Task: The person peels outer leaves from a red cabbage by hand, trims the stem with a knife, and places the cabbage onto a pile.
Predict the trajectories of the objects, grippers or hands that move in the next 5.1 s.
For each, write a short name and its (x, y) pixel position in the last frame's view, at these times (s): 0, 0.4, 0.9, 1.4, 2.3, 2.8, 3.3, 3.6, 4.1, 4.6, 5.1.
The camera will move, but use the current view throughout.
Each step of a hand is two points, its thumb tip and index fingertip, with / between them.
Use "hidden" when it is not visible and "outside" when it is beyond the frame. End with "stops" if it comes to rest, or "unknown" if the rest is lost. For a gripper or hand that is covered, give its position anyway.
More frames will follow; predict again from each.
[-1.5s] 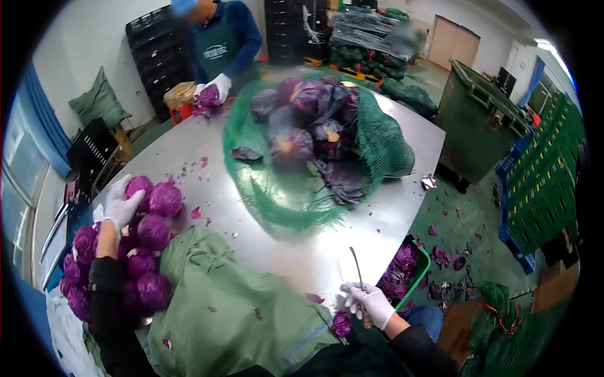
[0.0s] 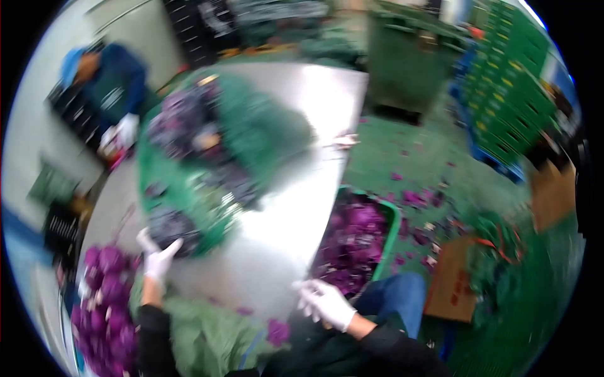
large red cabbage: (174, 231) (188, 253) (257, 276) (294, 289) (274, 278) (273, 271) (273, 276) (267, 283) (275, 270) (269, 269) (259, 276)
curved knife with wooden handle: hidden hidden hidden hidden (304, 286) (306, 266) (302, 258) (294, 257) (317, 249) (307, 259) (296, 269)
left hand: (176, 242)/(150, 227) (184, 257)/(173, 252) (243, 274)/(231, 249) (310, 293)/(313, 254) (281, 290)/(259, 251) (282, 267)/(270, 240) (273, 282)/(263, 244) (252, 281)/(248, 257) (266, 262)/(259, 242) (256, 263)/(246, 248) (245, 275)/(236, 254)
right hand: (300, 291)/(294, 288) (204, 239)/(213, 230) (278, 287)/(285, 269) (317, 242)/(320, 221) (312, 293)/(318, 288) (314, 272)/(319, 267) (306, 274)/(309, 270) (301, 273)/(294, 256) (322, 256)/(315, 246) (296, 284)/(298, 259) (264, 296)/(295, 245)

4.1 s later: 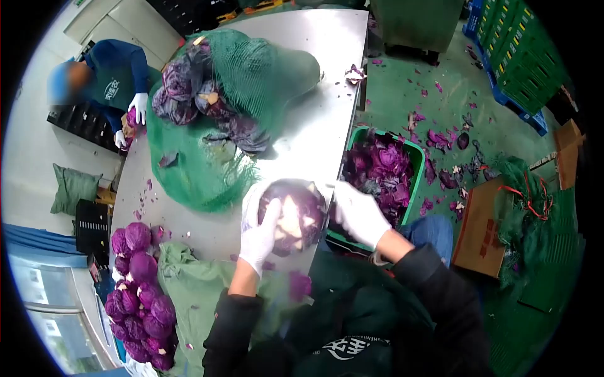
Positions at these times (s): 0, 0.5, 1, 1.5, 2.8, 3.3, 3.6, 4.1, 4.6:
large red cabbage: (291, 216) (284, 215) (271, 224) (273, 230) (271, 231) (271, 230) (272, 232) (269, 234) (276, 237)
curved knife with wooden handle: (332, 188) (322, 200) (310, 211) (298, 223) hidden hidden (326, 193) (312, 198) (296, 203)
left hand: (277, 206)/(269, 186) (266, 208)/(257, 195) (258, 224)/(246, 202) (252, 229)/(249, 207) (257, 233)/(241, 213) (266, 235)/(242, 215) (265, 238)/(242, 217) (260, 244)/(240, 222) (268, 252)/(254, 217)
right hand: (338, 195)/(330, 185) (312, 228)/(312, 200) (277, 245)/(305, 185) (305, 238)/(306, 208) (308, 229)/(308, 206) (299, 231)/(299, 207) (328, 192)/(322, 202) (320, 213)/(322, 184) (302, 209)/(302, 202)

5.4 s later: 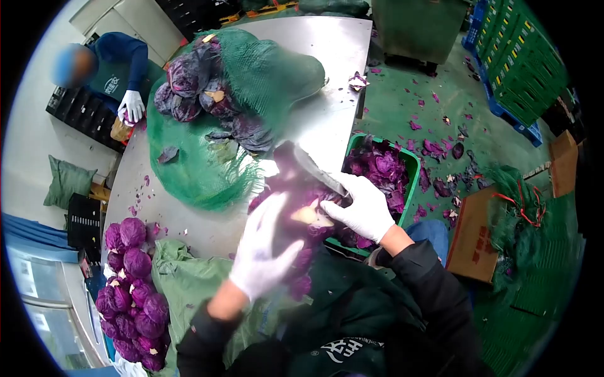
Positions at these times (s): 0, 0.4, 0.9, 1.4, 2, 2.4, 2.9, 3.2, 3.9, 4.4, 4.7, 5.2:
large red cabbage: (300, 215) (317, 200) (322, 187) (302, 195) (313, 189) (312, 189) (316, 188) (302, 195) (290, 195) (294, 196) (284, 207) (316, 216)
curved knife with wooden handle: (330, 182) (334, 181) (343, 155) (338, 169) (331, 189) (326, 183) (331, 151) (360, 155) hidden hidden hidden (331, 188)
left hand: (296, 244)/(283, 195) (331, 231)/(305, 170) (323, 211)/(308, 170) (312, 222)/(270, 179) (330, 216)/(287, 168) (330, 212)/(285, 168) (331, 216)/(286, 170) (313, 222)/(273, 178) (301, 219)/(261, 182) (297, 223)/(259, 182) (285, 200)/(241, 189) (331, 242)/(311, 185)
right hand: (324, 206)/(329, 175) (342, 204)/(344, 173) (345, 161)/(338, 146) (334, 203)/(336, 172) (336, 201)/(343, 163) (332, 192)/(335, 157) (343, 163)/(339, 148) (365, 149)/(359, 168) (364, 218)/(365, 208) (333, 181)/(349, 158) (346, 187)/(341, 174) (323, 211)/(325, 174)

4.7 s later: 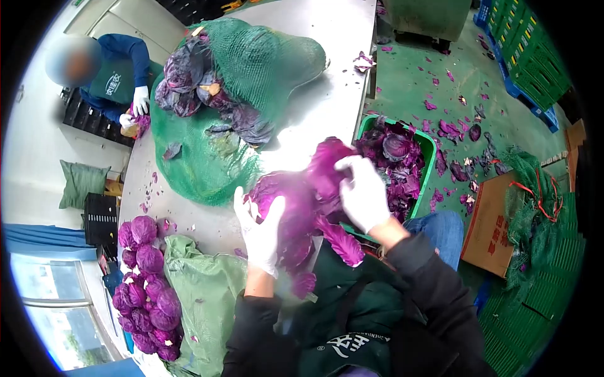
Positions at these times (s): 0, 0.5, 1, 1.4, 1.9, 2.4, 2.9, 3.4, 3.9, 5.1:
large red cabbage: (282, 205) (313, 218) (317, 219) (313, 214) (317, 208) (320, 214) (296, 229) (299, 221) (304, 224) (303, 211)
curved knife with wooden handle: hidden (330, 187) (364, 155) (367, 225) (375, 211) (344, 181) (337, 186) (329, 192) (340, 211) (349, 202)
left hand: (282, 199)/(238, 188) (331, 244)/(306, 186) (336, 239)/(293, 189) (335, 233)/(288, 181) (339, 229)/(315, 189) (335, 236)/(306, 194) (308, 250)/(276, 206) (299, 237)/(277, 188) (317, 248)/(280, 201) (239, 214)/(273, 193)
right hand: (350, 182)/(344, 168) (321, 213)/(323, 171) (363, 174)/(368, 171) (373, 235)/(376, 228) (380, 218)/(387, 219) (337, 194)/(347, 177) (361, 168)/(366, 155) (323, 226)/(324, 191) (348, 219)/(332, 197) (347, 185)/(331, 206)

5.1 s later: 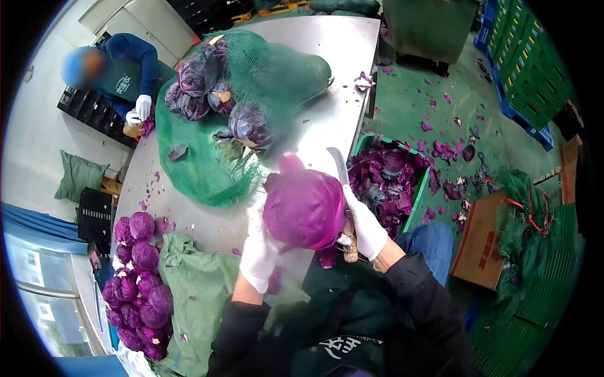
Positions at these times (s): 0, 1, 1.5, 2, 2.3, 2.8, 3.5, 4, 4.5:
large red cabbage: (304, 208) (276, 219) (273, 238) (263, 238) (251, 241) (160, 269) (116, 248) (126, 206) (143, 157)
dark red cabbage: (251, 124) (251, 124) (251, 124) (251, 124) (251, 124) (251, 124) (251, 124) (251, 124) (259, 154)
curved knife with wooden handle: (345, 203) (323, 187) (304, 236) (291, 244) (279, 247) (280, 256) (290, 249) (310, 204) (328, 186)
left hand: (246, 206)/(277, 192) (227, 244)/(248, 215) (238, 271)/(226, 230) (202, 261)/(229, 235) (184, 271)/(222, 239) (129, 305)/(126, 291) (122, 251)/(99, 246) (189, 144)/(186, 131) (252, 153)/(244, 151)
right hand: (344, 187)/(329, 205) (306, 201)/(307, 195) (287, 228)/(290, 238) (271, 245)/(277, 252) (257, 256)/(261, 252) (266, 257)/(265, 259) (277, 256)/(278, 258) (295, 207)/(300, 200) (314, 185)/(310, 185)

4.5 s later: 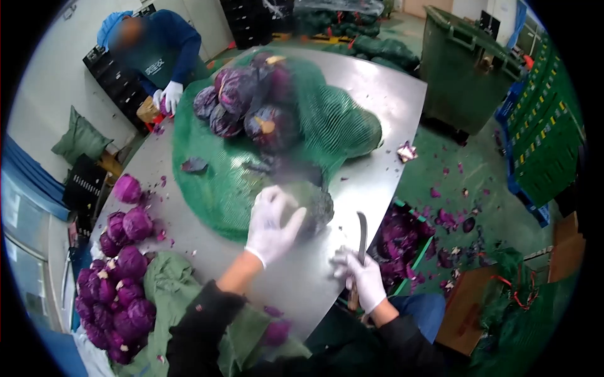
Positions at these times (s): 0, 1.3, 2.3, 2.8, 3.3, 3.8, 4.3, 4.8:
dark red cabbage: (300, 209) (314, 277) (315, 287) (307, 295) (321, 283) (320, 289) (321, 289) (319, 279)
curved knife with wooden handle: (360, 257) (387, 225) (348, 293) (337, 291) (381, 262) (371, 270) (359, 279) (347, 287)
left hand: (298, 211)/(290, 205) (321, 308)/(301, 256) (326, 313)/(309, 262) (312, 324)/(301, 270) (334, 310)/(320, 265) (339, 311)/(311, 274) (347, 310)/(309, 276) (338, 306)/(313, 259)
right hand: (348, 255)/(341, 250) (377, 231)/(383, 229) (353, 307)/(352, 297) (338, 304)/(340, 290) (379, 274)/(378, 253) (379, 287)/(377, 270) (374, 285)/(377, 270) (358, 298)/(358, 271)

